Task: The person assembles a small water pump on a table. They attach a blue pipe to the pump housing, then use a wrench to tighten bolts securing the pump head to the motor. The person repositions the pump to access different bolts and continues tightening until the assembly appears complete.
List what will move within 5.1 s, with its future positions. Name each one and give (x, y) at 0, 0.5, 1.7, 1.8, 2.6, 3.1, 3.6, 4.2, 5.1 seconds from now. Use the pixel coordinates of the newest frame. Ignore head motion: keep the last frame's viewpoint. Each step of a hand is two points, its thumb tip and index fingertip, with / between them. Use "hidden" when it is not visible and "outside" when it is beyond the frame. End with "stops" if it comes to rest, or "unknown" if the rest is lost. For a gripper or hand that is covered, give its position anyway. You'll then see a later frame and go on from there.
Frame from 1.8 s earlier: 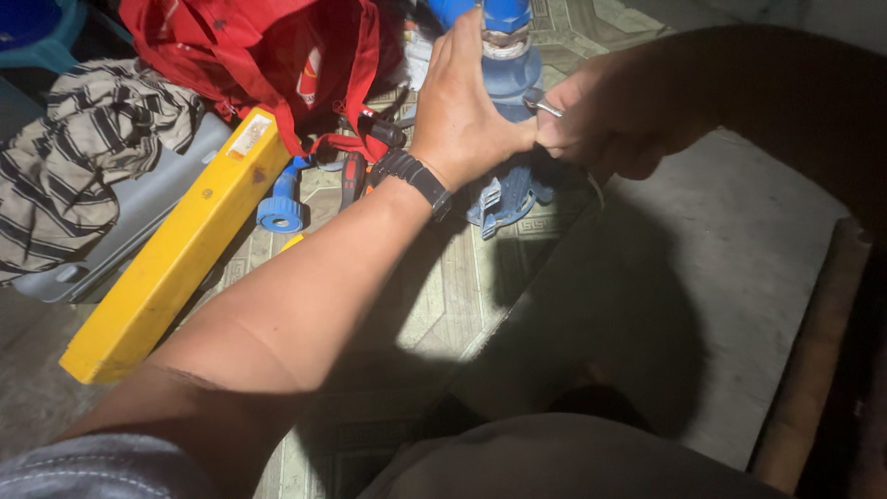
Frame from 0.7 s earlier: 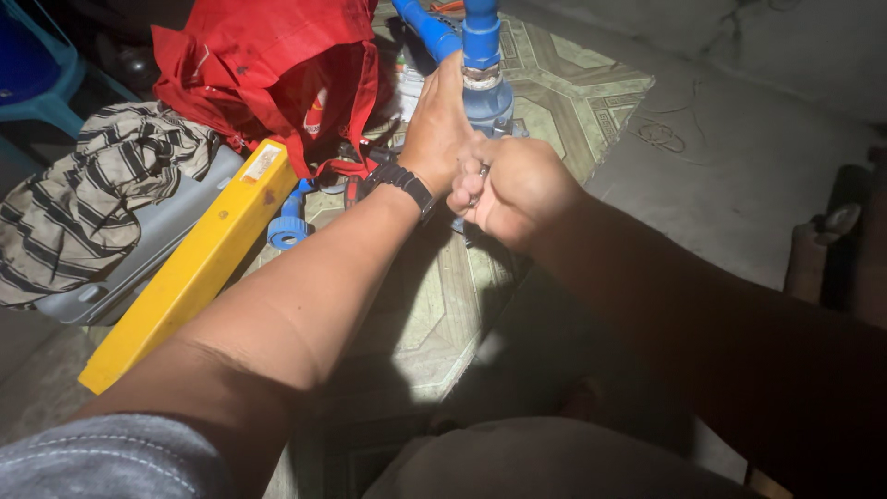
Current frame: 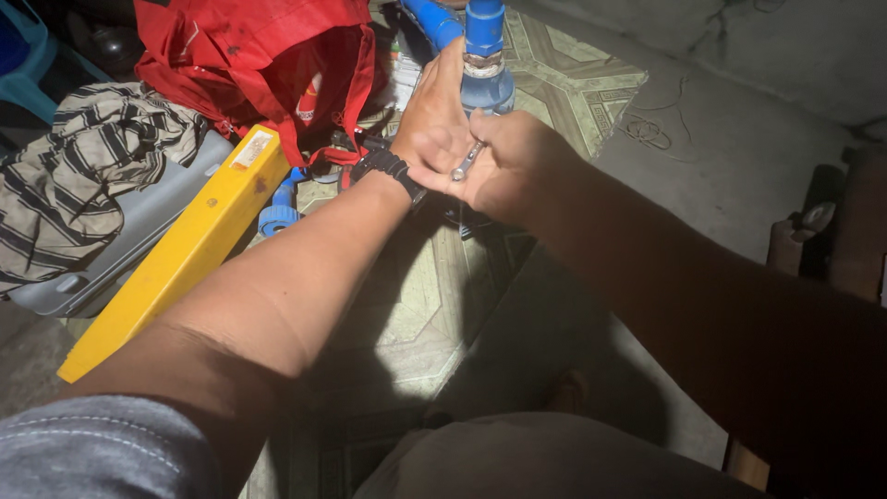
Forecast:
small silver wrench: (470, 157) hidden hidden hidden (515, 120) (507, 116) (515, 132) (495, 161) hidden
left hand: (483, 107)/(468, 34) (483, 111)/(472, 36) (480, 114)/(465, 37) (485, 112)/(466, 36) (514, 134)/(468, 35) (505, 142)/(475, 38) (502, 132)/(472, 37) (492, 130)/(468, 39) (485, 117)/(469, 38)
right hand: (477, 117)/(461, 112) (475, 116)/(475, 130) (481, 130)/(495, 141) (484, 133)/(500, 142) (508, 138)/(537, 144) (508, 121)/(506, 148) (521, 139)/(512, 162) (493, 137)/(483, 149) (480, 139)/(489, 138)

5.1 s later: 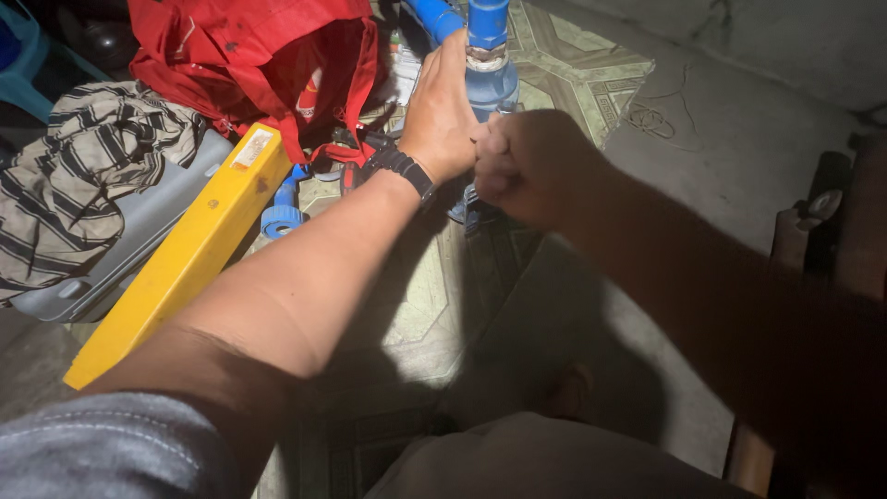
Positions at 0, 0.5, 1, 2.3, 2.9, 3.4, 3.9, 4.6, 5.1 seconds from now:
small silver wrench: hidden hidden (524, 121) (508, 168) (512, 154) (491, 157) (495, 153) (509, 151) (517, 155)
left hand: (492, 112)/(475, 29) (523, 112)/(468, 25) (525, 122)/(472, 27) (509, 125)/(473, 25) (497, 128)/(473, 27) (499, 117)/(476, 33) (494, 116)/(468, 27) (503, 118)/(477, 29) (509, 121)/(478, 26)
right hand: (489, 135)/(498, 134) (478, 152)/(498, 150) (524, 174)/(557, 161) (493, 157)/(483, 157) (512, 125)/(490, 136) (499, 123)/(476, 123) (496, 123)/(479, 135) (508, 120)/(487, 135) (511, 122)/(498, 135)

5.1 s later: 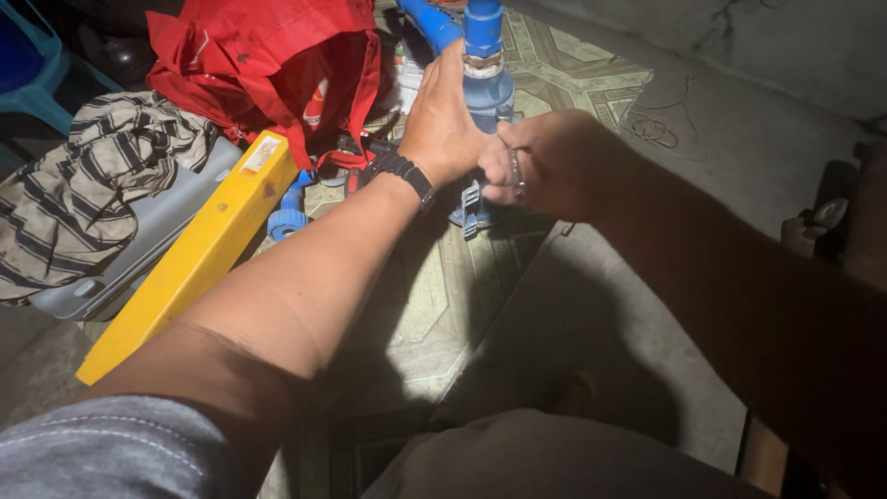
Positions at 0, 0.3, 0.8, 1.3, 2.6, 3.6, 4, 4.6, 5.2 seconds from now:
small silver wrench: (513, 161) (513, 152) (502, 125) (530, 125) (510, 159) (508, 127) (528, 130) (532, 129) (505, 160)
right hand: (506, 128)/(493, 142) (505, 129)/(502, 142) (492, 167)/(507, 161) (541, 173)/(570, 162) (498, 131)/(499, 143) (494, 174)/(516, 158) (555, 182)/(560, 171) (531, 136)/(549, 162) (491, 132)/(492, 142)

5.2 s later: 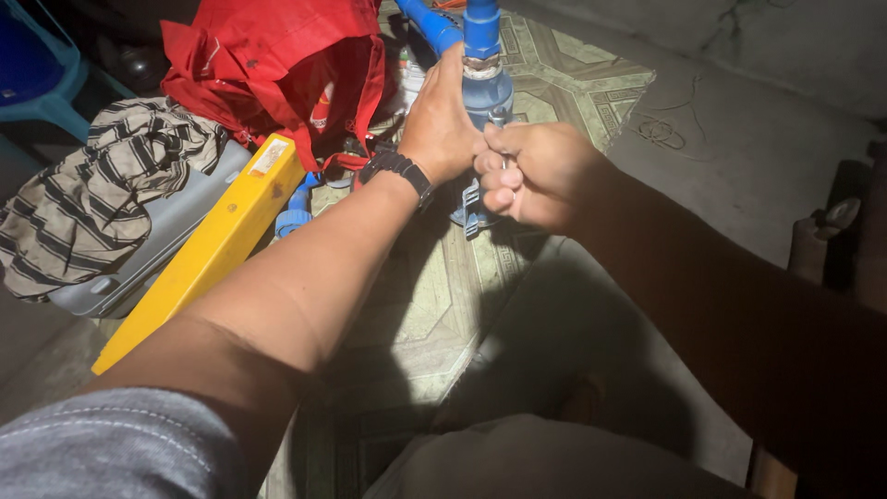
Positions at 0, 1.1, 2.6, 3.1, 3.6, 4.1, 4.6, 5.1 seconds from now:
small silver wrench: (504, 162) (499, 164) (565, 124) (510, 165) (507, 162) (510, 168) (522, 147) (533, 127)
left hand: (500, 127)/(472, 44) (495, 124)/(470, 51) (514, 141)/(471, 47) (498, 132)/(471, 44) (486, 118)/(469, 44) (498, 120)/(472, 46) (500, 120)/(474, 46) (512, 133)/(476, 54)
right hand: (491, 135)/(492, 144) (489, 125)/(488, 133) (535, 108)/(544, 139) (492, 140)/(492, 153) (488, 127)/(489, 136) (495, 123)/(490, 141) (481, 135)/(497, 156) (550, 166)/(558, 152)

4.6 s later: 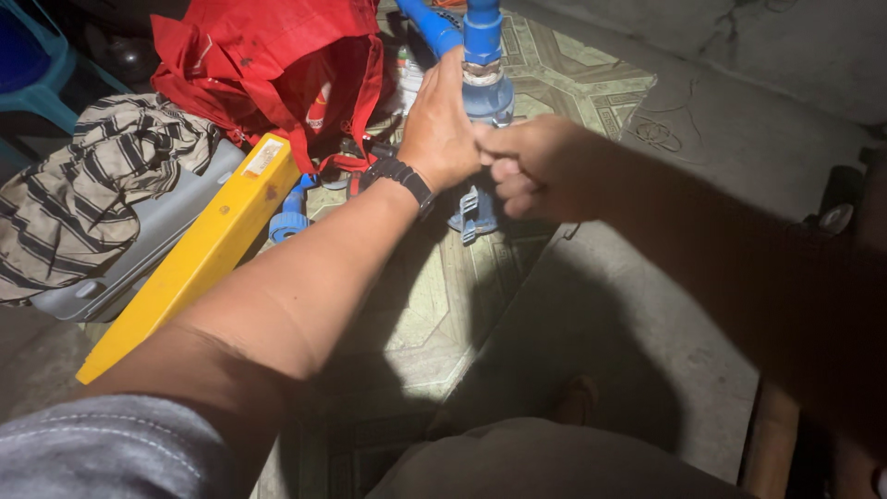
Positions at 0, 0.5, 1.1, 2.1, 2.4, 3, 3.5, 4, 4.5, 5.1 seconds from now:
small silver wrench: (522, 152) (534, 131) (540, 160) (525, 162) (507, 131) (533, 130) (551, 150) (519, 174) (512, 172) (517, 178)
left hand: (500, 124)/(475, 49) (512, 137)/(477, 56) (514, 143)/(475, 48) (497, 131)/(477, 50) (496, 140)/(474, 54) (511, 140)/(472, 51) (512, 148)/(481, 54) (510, 140)/(477, 49) (503, 136)/(479, 51) (502, 134)/(477, 51)
right hand: (482, 139)/(498, 160) (551, 170)/(558, 156) (523, 151)/(516, 176) (496, 134)/(499, 146) (497, 142)/(501, 159) (539, 177)/(556, 164) (565, 167)/(555, 173) (503, 150)/(492, 169) (499, 136)/(484, 160) (502, 145)/(506, 145)

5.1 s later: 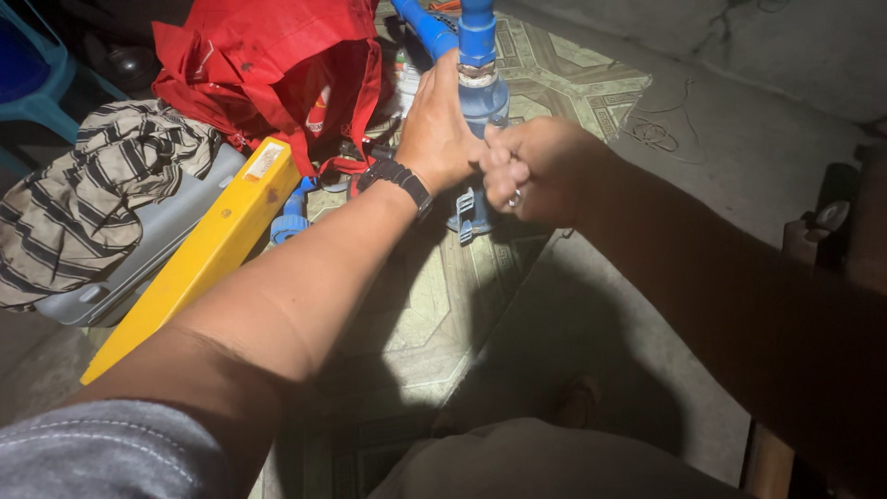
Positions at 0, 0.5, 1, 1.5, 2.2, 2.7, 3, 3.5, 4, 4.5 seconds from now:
small silver wrench: (510, 177) (514, 164) (518, 143) (526, 133) (570, 178) (570, 139) (559, 146) (569, 137) (537, 121) (516, 123)
left hand: (494, 134)/(469, 52) (487, 124)/(468, 52) (511, 140)/(469, 61) (504, 148)/(469, 58) (509, 2)/(498, 21) outside/(500, 4) outside/(485, 2) outside/(471, 4) (520, 23)/(486, 62) (519, 18)/(493, 66)
right hand: (494, 145)/(498, 145) (487, 134)/(490, 157) (534, 200)/(550, 191) (528, 163)/(561, 164) (564, 182)/(543, 182) (571, 148)/(556, 159) (568, 154)/(555, 162) (576, 150)/(567, 158) (545, 126)/(540, 136) (525, 131)/(520, 140)

